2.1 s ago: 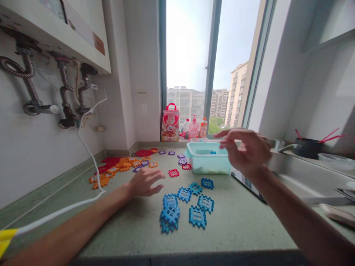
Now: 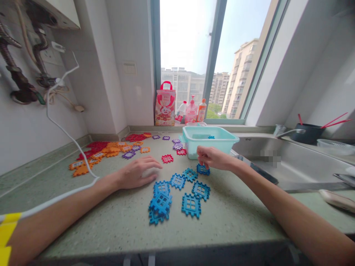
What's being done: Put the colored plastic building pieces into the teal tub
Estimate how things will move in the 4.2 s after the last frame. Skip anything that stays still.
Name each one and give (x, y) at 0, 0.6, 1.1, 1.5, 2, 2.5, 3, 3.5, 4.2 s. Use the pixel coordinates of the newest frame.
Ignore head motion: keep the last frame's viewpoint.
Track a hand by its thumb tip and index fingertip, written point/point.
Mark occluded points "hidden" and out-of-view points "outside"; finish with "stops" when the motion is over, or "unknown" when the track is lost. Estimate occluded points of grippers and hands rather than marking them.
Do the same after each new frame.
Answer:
teal square building piece: (190, 174) (190, 174) (190, 174) (190, 174) (190, 174) (190, 174) (190, 174) (188, 176) (177, 164)
light blue square building piece: (161, 188) (161, 188) (162, 186) (158, 175) (161, 173) (159, 174) (157, 171) (158, 170) (165, 197)
left hand: (156, 176)/(163, 171) (155, 176)/(161, 172) (157, 187)/(170, 184) (156, 174)/(165, 171) (156, 173)/(164, 170) (155, 174)/(164, 170) (156, 176)/(164, 171) (155, 176)/(159, 161) (158, 209)/(170, 191)
right hand: (201, 161)/(203, 159) (201, 162)/(201, 162) (201, 167)/(205, 169) (193, 158)/(184, 149) unknown

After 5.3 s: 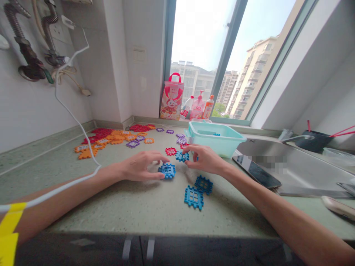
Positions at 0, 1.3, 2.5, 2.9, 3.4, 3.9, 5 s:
dark blue square building piece: (202, 162) (202, 162) (202, 162) (202, 162) (194, 160) (170, 173) (170, 169)
teal square building piece: (183, 157) (172, 171) hidden hidden hidden hidden hidden
teal-blue square building piece: (204, 185) (204, 185) (204, 185) (204, 185) (204, 185) (204, 185) (175, 160)
left hand: (163, 178)/(170, 164) (164, 179)/(173, 155) (163, 179)/(172, 158) (163, 177)/(171, 158) (164, 176)/(171, 159) (165, 176)/(171, 169) (166, 173)/(167, 162)
right hand: (187, 162)/(183, 155) (176, 181)/(170, 168) (209, 131)/(217, 144) (198, 147)/(201, 150) (192, 166)/(197, 165) (184, 174)/(180, 172) (174, 168)/(175, 159)

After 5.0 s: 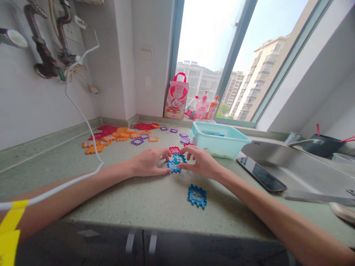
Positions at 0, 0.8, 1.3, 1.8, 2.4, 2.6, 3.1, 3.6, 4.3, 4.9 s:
dark blue square building piece: (174, 167) (163, 155) (172, 166) (174, 167) (175, 170) (174, 170) (175, 170) (174, 168) (172, 166) (175, 155)
teal-blue square building piece: (179, 158) (163, 154) (173, 165) (174, 164) (175, 169) (174, 168) (177, 168) (175, 166) (173, 162) (176, 149)
blue window building piece: (197, 197) (196, 197) (185, 174) (178, 170) (176, 171) (176, 171) (176, 171) (176, 169) (173, 167) (175, 155)
left hand: (169, 171)/(171, 160) (161, 159)/(162, 148) (166, 170)/(172, 156) (170, 177)/(178, 156) (168, 177)/(178, 154) (168, 176)/(177, 155) (166, 175)/(177, 157) (166, 175)/(177, 158) (163, 171)/(173, 156) (162, 164)/(170, 146)
right hand: (177, 167)/(179, 157) (201, 206)/(190, 179) (187, 181)/(181, 176) (178, 170)/(175, 164) (180, 179)/(172, 170) (179, 179)/(175, 169) (179, 179)/(175, 169) (179, 178)/(175, 171) (176, 175)/(173, 167) (180, 164)/(176, 155)

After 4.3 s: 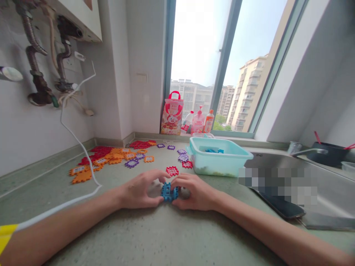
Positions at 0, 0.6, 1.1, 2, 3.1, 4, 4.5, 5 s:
dark blue square building piece: (169, 193) (173, 180) (216, 150) hidden hidden hidden hidden hidden
teal-blue square building piece: (169, 192) (173, 180) (216, 150) hidden hidden hidden hidden hidden
blue window building piece: (171, 194) (173, 180) (216, 150) hidden hidden hidden hidden hidden
red square building piece: (172, 171) (172, 171) (172, 171) (172, 171) (170, 171) (171, 171) (175, 166) (155, 165)
purple square building piece: (131, 163) (131, 163) (131, 163) hidden hidden (137, 164) (158, 191) (158, 191)
purple square building piece: (140, 156) (140, 156) (140, 156) hidden hidden (140, 158) (149, 174) (156, 177)
left hand: (159, 199)/(170, 180) (158, 191)/(167, 169) (158, 189)/(168, 166) (144, 169)/(144, 157) (147, 170)/(154, 164) (137, 163)/(140, 160) (154, 180)/(154, 179) (149, 168)/(156, 160)
right hand: (175, 204)/(171, 194) (178, 190)/(173, 180) (217, 147)/(216, 149) (183, 190)/(172, 178) (163, 175)/(163, 166) (169, 174)/(165, 173) (171, 168)/(173, 160) (170, 165)/(167, 157)

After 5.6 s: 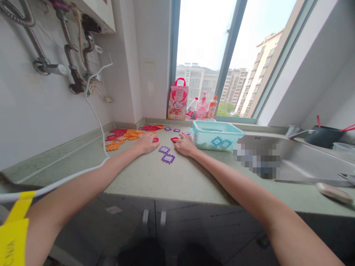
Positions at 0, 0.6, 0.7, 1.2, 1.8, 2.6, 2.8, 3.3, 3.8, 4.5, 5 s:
purple square building piece: (168, 129) (168, 129) (168, 129) hidden hidden (167, 145) (169, 145) (172, 139) (175, 148) (176, 147) (180, 144)
purple square building piece: (177, 130) (177, 130) (177, 130) (178, 130) (176, 135) (172, 148) (172, 148) (172, 148) (177, 150) (176, 148) (179, 144)
purple square building piece: (186, 134) (186, 134) (186, 134) (186, 134) (186, 140) (186, 151) (186, 151) (186, 150) (184, 138) (179, 148) (180, 144)
purple square building piece: hidden (177, 140) (175, 141) (178, 139) (177, 148) (173, 160) stops
left hand: (160, 143)/(158, 137) (162, 138)/(159, 135) (165, 136)/(163, 133) (180, 132)/(181, 129) (178, 142)/(182, 141) (163, 147)/(168, 143) (164, 147)/(165, 145) (171, 144)/(172, 138) (175, 153)/(176, 146) (176, 151)/(178, 139) (178, 150)/(180, 135)
right hand: (176, 144)/(174, 140) (175, 145)/(174, 140) (174, 145)/(173, 139) (173, 143)/(178, 135) (174, 140)/(179, 134) (190, 150)/(182, 151) (190, 153)/(185, 151) (188, 153)/(186, 146) (185, 143)/(185, 136) (179, 153)/(181, 149) (180, 151)/(181, 146)

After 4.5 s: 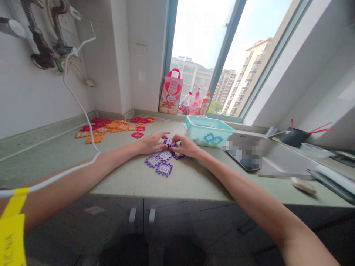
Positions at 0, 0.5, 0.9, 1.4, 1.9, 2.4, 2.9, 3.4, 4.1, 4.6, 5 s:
purple square building piece: (153, 161) (153, 161) (153, 161) (153, 161) (153, 161) (153, 161) (153, 161) (153, 161) (153, 161) (153, 161) (154, 151)
purple square building piece: (167, 142) (171, 139) (193, 119) (196, 123) hidden hidden hidden hidden hidden hidden hidden
purple square building piece: (168, 143) (171, 139) (193, 119) (196, 123) hidden hidden hidden hidden hidden hidden hidden
purple square building piece: (170, 143) (171, 139) (192, 119) (196, 124) hidden hidden hidden hidden hidden hidden hidden
purple square building piece: (165, 156) (165, 156) (165, 156) (165, 156) (165, 156) (162, 149) (169, 149) (171, 151) (206, 115) hidden hidden
dark purple square building piece: (177, 155) (177, 155) (177, 155) (177, 155) (177, 155) (177, 154) (173, 141) (173, 149) (205, 115) hidden hidden
left hand: (167, 146)/(171, 134) (170, 145)/(174, 130) (166, 140)/(168, 130) (166, 141)/(168, 139) (167, 152)/(169, 144) (163, 144)/(164, 142) (164, 149)/(166, 146) (165, 156)/(156, 154) (166, 154)/(153, 154) (163, 159)/(154, 155) (160, 148)/(154, 146)
right hand: (170, 149)/(172, 144) (172, 147)/(173, 141) (193, 128)/(195, 122) (200, 123)/(202, 133) (187, 136)/(185, 137) (180, 159)/(174, 152) (173, 145)/(171, 139) (171, 154)/(170, 150) (204, 118)/(206, 114) (195, 125)/(193, 124) (167, 168)/(163, 160)

